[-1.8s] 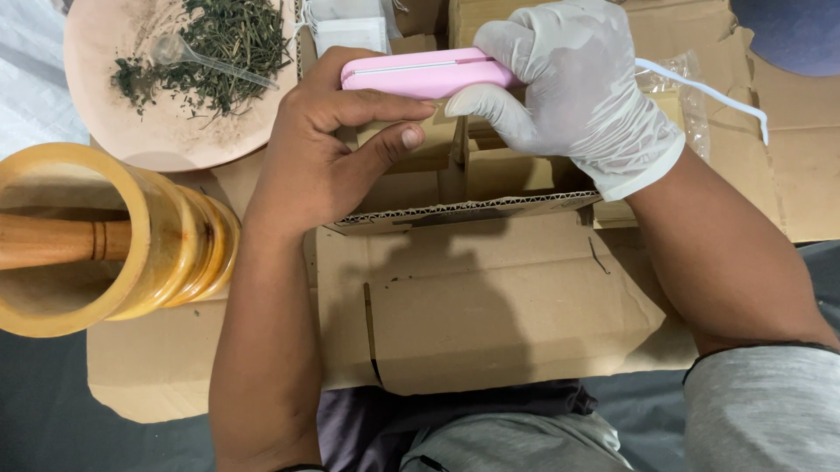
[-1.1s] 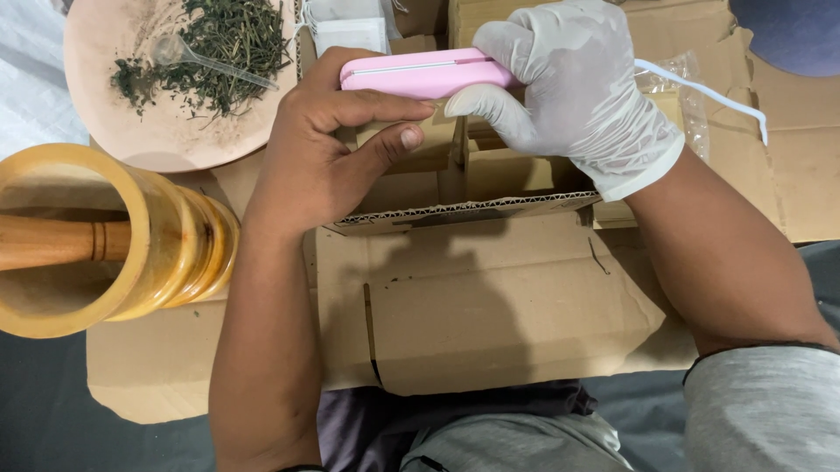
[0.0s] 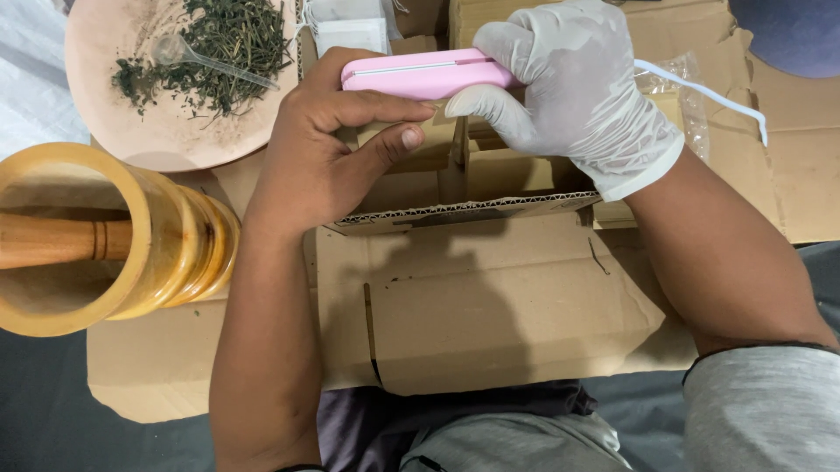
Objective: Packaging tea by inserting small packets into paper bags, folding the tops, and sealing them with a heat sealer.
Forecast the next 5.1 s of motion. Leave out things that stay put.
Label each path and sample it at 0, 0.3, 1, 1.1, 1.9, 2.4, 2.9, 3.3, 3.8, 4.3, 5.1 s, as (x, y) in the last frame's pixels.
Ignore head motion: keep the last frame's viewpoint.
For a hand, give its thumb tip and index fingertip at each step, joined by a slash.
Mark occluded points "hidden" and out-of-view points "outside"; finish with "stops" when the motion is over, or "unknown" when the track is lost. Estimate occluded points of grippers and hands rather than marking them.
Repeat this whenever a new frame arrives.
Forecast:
pink heat sealer: (437, 73) (437, 73) (437, 73) (437, 74) (438, 74) (437, 74) (437, 74) (436, 74) (437, 74) (436, 74) (445, 47)
left hand: (423, 132)/(426, 106) (423, 132)/(426, 105) (422, 132)/(426, 106) (421, 133)/(426, 107) (422, 132)/(426, 106) (421, 132)/(426, 106) (422, 133)/(426, 107) (423, 132)/(427, 105) (423, 132)/(428, 107) (423, 132)/(427, 106) (393, 115)/outside
right hand: (439, 99)/(513, 75) (439, 98)/(513, 76) (441, 97)/(515, 76) (441, 96)/(515, 76) (440, 95)/(517, 77) (441, 98)/(513, 74) (441, 97)/(515, 76) (440, 97)/(513, 76) (440, 98)/(515, 76) (439, 97)/(513, 75) (460, 92)/(471, 41)

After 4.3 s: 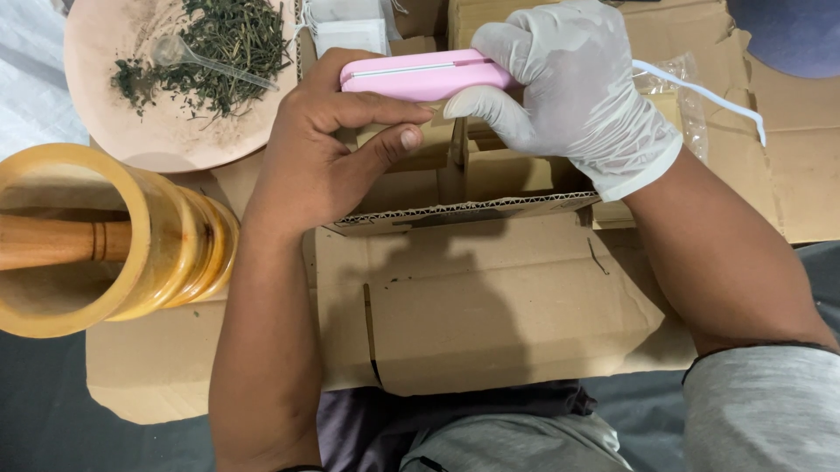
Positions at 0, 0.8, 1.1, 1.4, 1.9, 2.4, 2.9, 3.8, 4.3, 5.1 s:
pink heat sealer: (436, 75) (444, 48) (525, 125) (513, 293) (457, 259) (479, 248) stops
brown paper bag: (420, 131) (407, 123) (409, 133) (415, 119) (418, 120) (416, 114) (404, 99) (503, 145) (504, 167) (508, 173)
left hand: (422, 133)/(427, 106) (392, 116)/outside (393, 117)/(341, 15) (394, 115)/(347, 23) (405, 119)/(368, 35) (407, 117)/(363, 40) (394, 102)/(344, 32) (438, 150)/(418, 105) (475, 198)/(482, 143) (470, 221)/(472, 144)
right hand: (439, 98)/(512, 75) (460, 92)/(470, 42) (531, 183)/(518, 109) (530, 315)/(544, 283) (476, 280)/(487, 235) (468, 229)/(515, 225) (434, 124)/(436, 90) (546, 134)/(557, 137) (541, 145)/(508, 124) (524, 128)/(502, 115)

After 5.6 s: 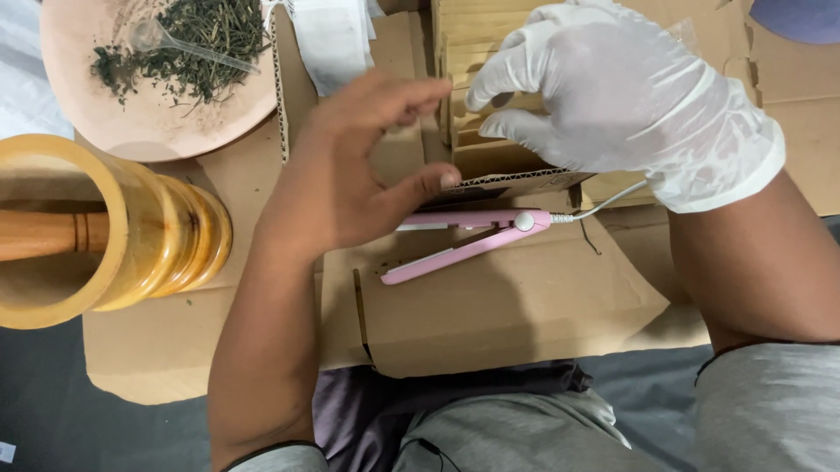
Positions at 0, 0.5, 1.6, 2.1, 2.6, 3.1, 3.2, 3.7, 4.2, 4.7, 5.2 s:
brown paper bag: (644, 135) (644, 135) (644, 135) (644, 135) (644, 135) (644, 135) (660, 119) (681, 76) hidden outside (310, 46)
left hand: (462, 180)/(455, 94) (521, 231)/(525, 95) (553, 190)/(588, 62) (645, 160)/(623, 33) (603, 194)/(626, 84) (584, 201)/(624, 89) (583, 201)/(625, 90) (626, 184)/(632, 74) (508, 27)/outside (355, 79)/outside (415, 176)/outside
right hand: (494, 119)/(473, 107) (517, 134)/(496, 94) (578, 88)/(584, 54) (656, 35)/(639, 4) (608, 103)/(597, 40) (608, 123)/(593, 69) (603, 103)/(597, 71) unknown

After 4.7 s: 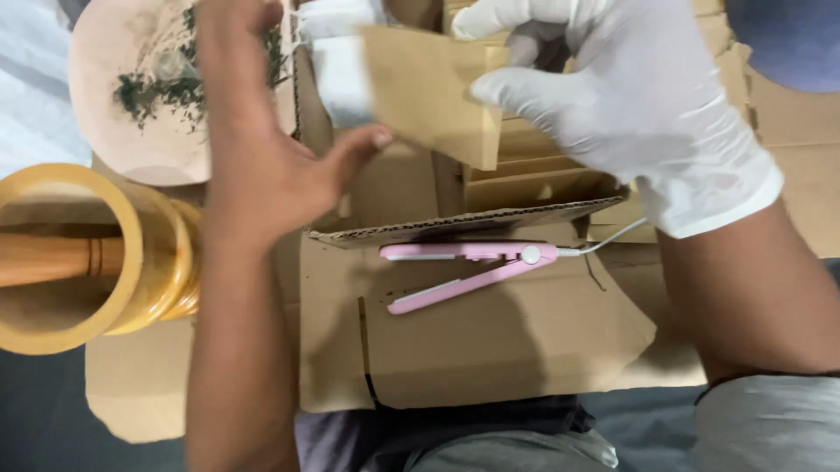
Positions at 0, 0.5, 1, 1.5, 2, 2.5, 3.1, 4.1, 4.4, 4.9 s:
brown paper bag: (433, 94) (380, 134) (361, 118) (374, 114) (370, 124) (370, 113) (382, 105) (385, 96) (386, 97) (397, 103)
left hand: (394, 127)/outside (441, 215)/(384, 37) (444, 194)/(367, 27) (439, 183)/(379, 46) (434, 181)/(370, 42) (436, 189)/(366, 35) (438, 191)/(381, 40) (436, 181)/(383, 22) (437, 181)/(384, 16) (424, 165)/(409, 84)
right hand: (476, 81)/(473, 28) (412, 115)/(395, 49) (417, 126)/(385, 42) (430, 111)/(405, 43) (417, 99)/(398, 50) (415, 120)/(378, 61) (411, 113)/(401, 48) (431, 105)/(417, 23) (420, 104)/(420, 32) (419, 106)/(421, 44)

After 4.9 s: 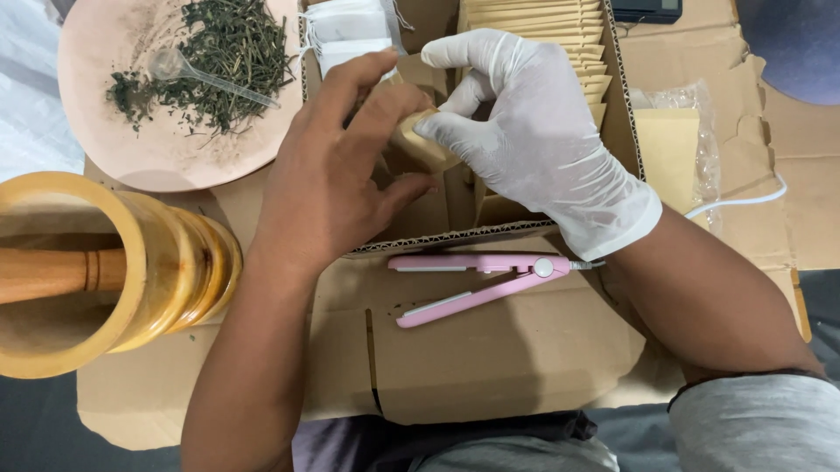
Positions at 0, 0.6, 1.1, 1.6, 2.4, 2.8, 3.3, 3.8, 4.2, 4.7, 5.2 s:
brown paper bag: (423, 135) (423, 134) (409, 138) (412, 141) (410, 154) (406, 154) (410, 149) (409, 106) (403, 104) (404, 120) (400, 112)
left hand: (428, 182)/(416, 102) (424, 176)/(414, 100) (402, 159)/(390, 126) (367, 131)/(382, 126) (370, 119)/(377, 122) (369, 111)/(366, 115) (377, 118)/(392, 127) (406, 148)/(371, 47) (393, 139)/(375, 43) (430, 173)/(340, 10) (421, 184)/(354, 17)
right hand: (424, 123)/(427, 62) (426, 120)/(424, 56) (410, 131)/(386, 102) (413, 129)/(398, 122) (429, 122)/(383, 96) (410, 114)/(372, 87) (417, 123)/(413, 120) (419, 105)/(426, 94) (412, 126)/(412, 98) (405, 148)/(370, 115) (394, 171)/(388, 104)

